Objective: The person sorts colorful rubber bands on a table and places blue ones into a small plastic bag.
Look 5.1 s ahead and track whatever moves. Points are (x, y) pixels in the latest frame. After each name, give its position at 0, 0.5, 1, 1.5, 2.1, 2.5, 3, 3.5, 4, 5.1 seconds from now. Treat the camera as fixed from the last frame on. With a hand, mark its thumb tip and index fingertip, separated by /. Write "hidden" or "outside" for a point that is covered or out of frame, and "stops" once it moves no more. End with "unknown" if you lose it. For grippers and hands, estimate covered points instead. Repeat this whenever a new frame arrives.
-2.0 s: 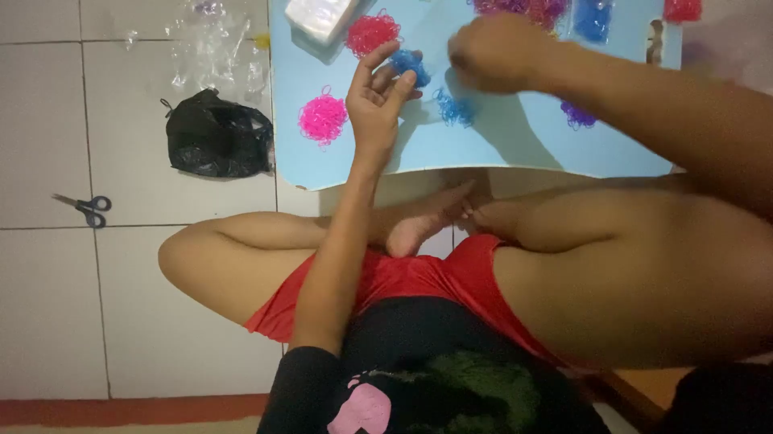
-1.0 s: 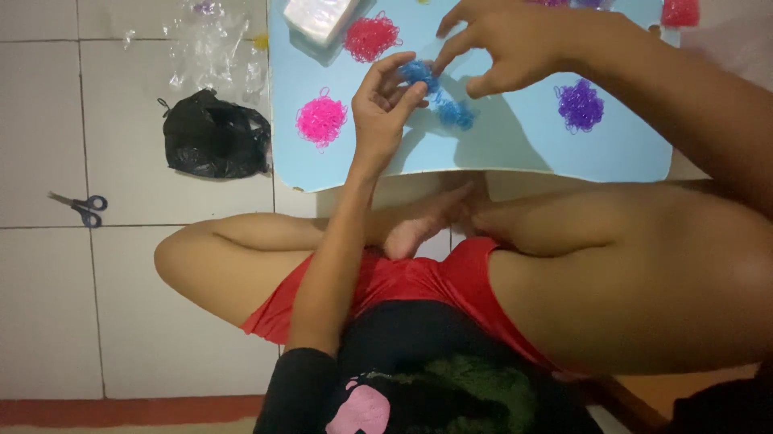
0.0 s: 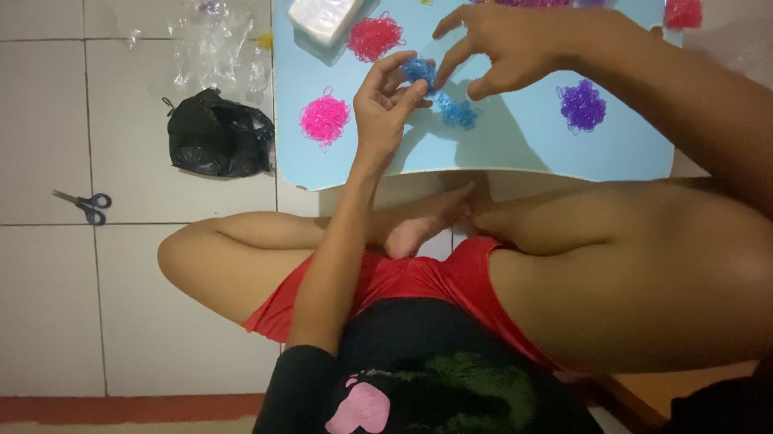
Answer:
right hand: (467, 94)/(444, 85) (464, 74)/(430, 52) (465, 93)/(439, 84) (460, 81)/(426, 63) (466, 95)/(418, 60) (471, 90)/(448, 74) (466, 94)/(423, 68) (470, 81)/(435, 67) (463, 87)/(426, 68) (480, 118)/(477, 104)

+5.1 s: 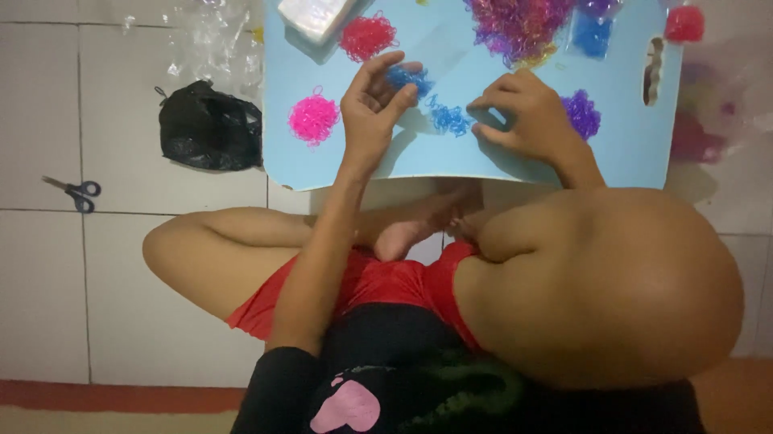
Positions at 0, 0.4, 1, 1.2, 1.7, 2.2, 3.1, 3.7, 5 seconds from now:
small clear plastic bag of blue rubber bands: (419, 76) (427, 81) (433, 90) (434, 93) (440, 105) (433, 98) (432, 92) (432, 93) (427, 85)
left hand: (415, 87)/(403, 58) (423, 91)/(414, 61) (434, 107)/(428, 77) (433, 108)/(427, 77) (440, 113)/(433, 74) (436, 112)/(430, 71) (438, 113)/(430, 70) (435, 111)/(430, 76) (426, 99)/(416, 65)
right hand: (474, 125)/(472, 110) (479, 111)/(482, 115) (472, 73)/(471, 75) (467, 67)/(466, 65) (449, 119)/(448, 101) (446, 101)/(443, 86) (445, 95)/(447, 90) (451, 111)/(438, 94) (509, 56)/(487, 48)

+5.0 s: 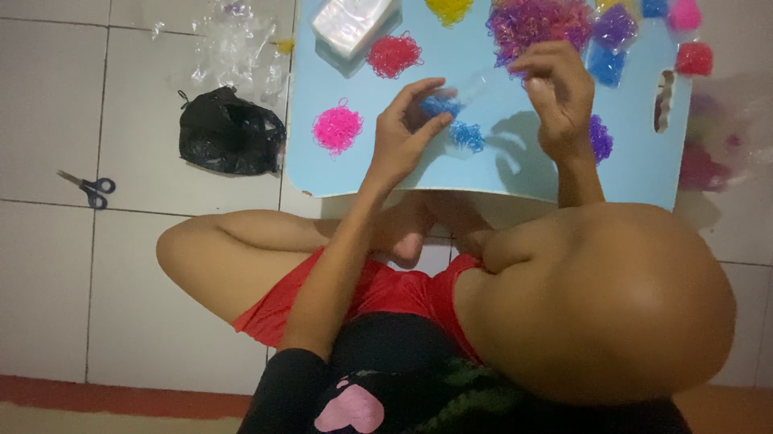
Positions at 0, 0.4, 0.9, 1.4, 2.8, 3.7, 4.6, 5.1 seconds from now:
right hand: (534, 79)/(511, 70) (482, 128)/(474, 120) (478, 122)/(476, 121) (476, 118)/(479, 117) (501, 114)/(493, 110) (470, 136)/(456, 124) (475, 118)/(472, 107) (462, 129)/(448, 108)

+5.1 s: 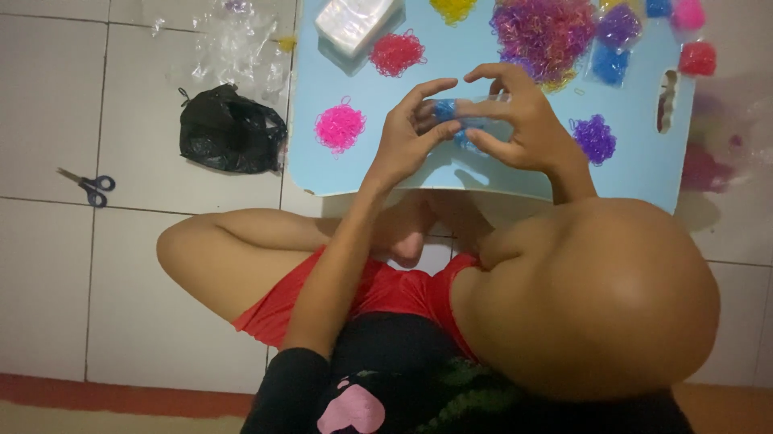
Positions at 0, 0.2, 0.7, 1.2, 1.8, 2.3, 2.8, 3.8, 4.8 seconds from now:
left hand: (460, 124)/(456, 84) (459, 123)/(457, 84) (465, 129)/(465, 97) (464, 132)/(466, 100) (460, 124)/(456, 92) (453, 114)/(446, 81) (454, 114)/(446, 83) (460, 124)/(456, 91) (463, 132)/(460, 93)
right hand: (466, 128)/(453, 107) (468, 124)/(456, 107) (482, 111)/(461, 109) (484, 127)/(462, 124) (539, 94)/(500, 93) (486, 132)/(489, 124) (490, 126)/(490, 120) (519, 85)/(521, 86) (471, 130)/(455, 114)

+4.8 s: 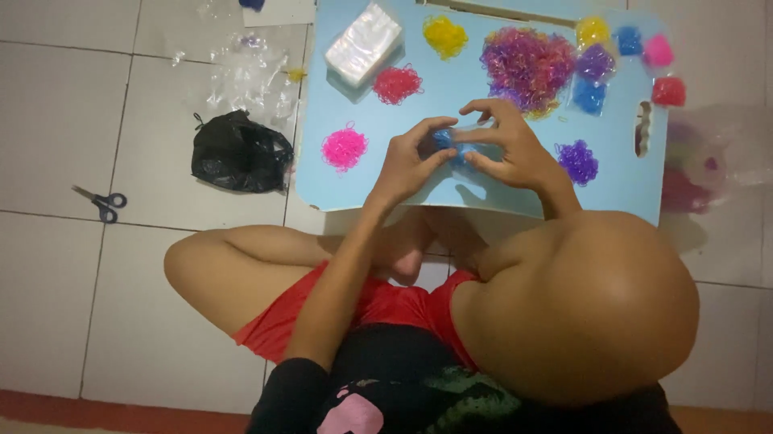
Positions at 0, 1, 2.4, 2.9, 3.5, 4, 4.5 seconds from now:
small clear plastic bag of blue rubber bands: (451, 137) (443, 130) (440, 126) (440, 125) (440, 124) (441, 128) (444, 131)
left hand: (457, 153)/(454, 119) (452, 144)/(442, 108) (450, 139)/(439, 105) (448, 138)/(438, 104) (448, 137)/(437, 104) (449, 137)/(438, 109) (456, 145)/(445, 112)
right hand: (464, 151)/(449, 138) (492, 143)/(488, 132) (464, 137)/(462, 135) (490, 150)/(479, 130) (479, 156)/(478, 142) (476, 132)/(470, 128) (478, 128)/(473, 127)

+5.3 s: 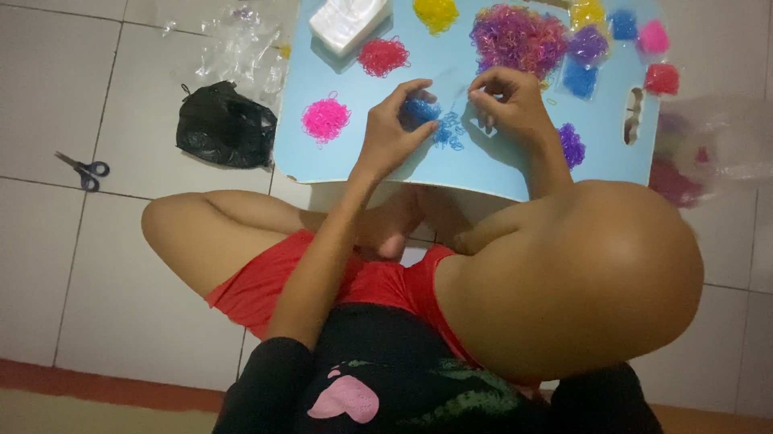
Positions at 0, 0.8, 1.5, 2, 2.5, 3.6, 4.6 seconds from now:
left hand: (439, 125)/(430, 84) (441, 129)/(436, 90) (441, 131)/(438, 91) (438, 133)/(440, 93) (432, 113)/(416, 75) (437, 126)/(431, 86) (438, 133)/(436, 91)
right hand: (472, 92)/(469, 90) (478, 99)/(459, 92) (450, 121)/(440, 109) (449, 121)/(437, 110) (489, 86)/(480, 74) (467, 85)/(467, 86) (455, 120)/(446, 119)

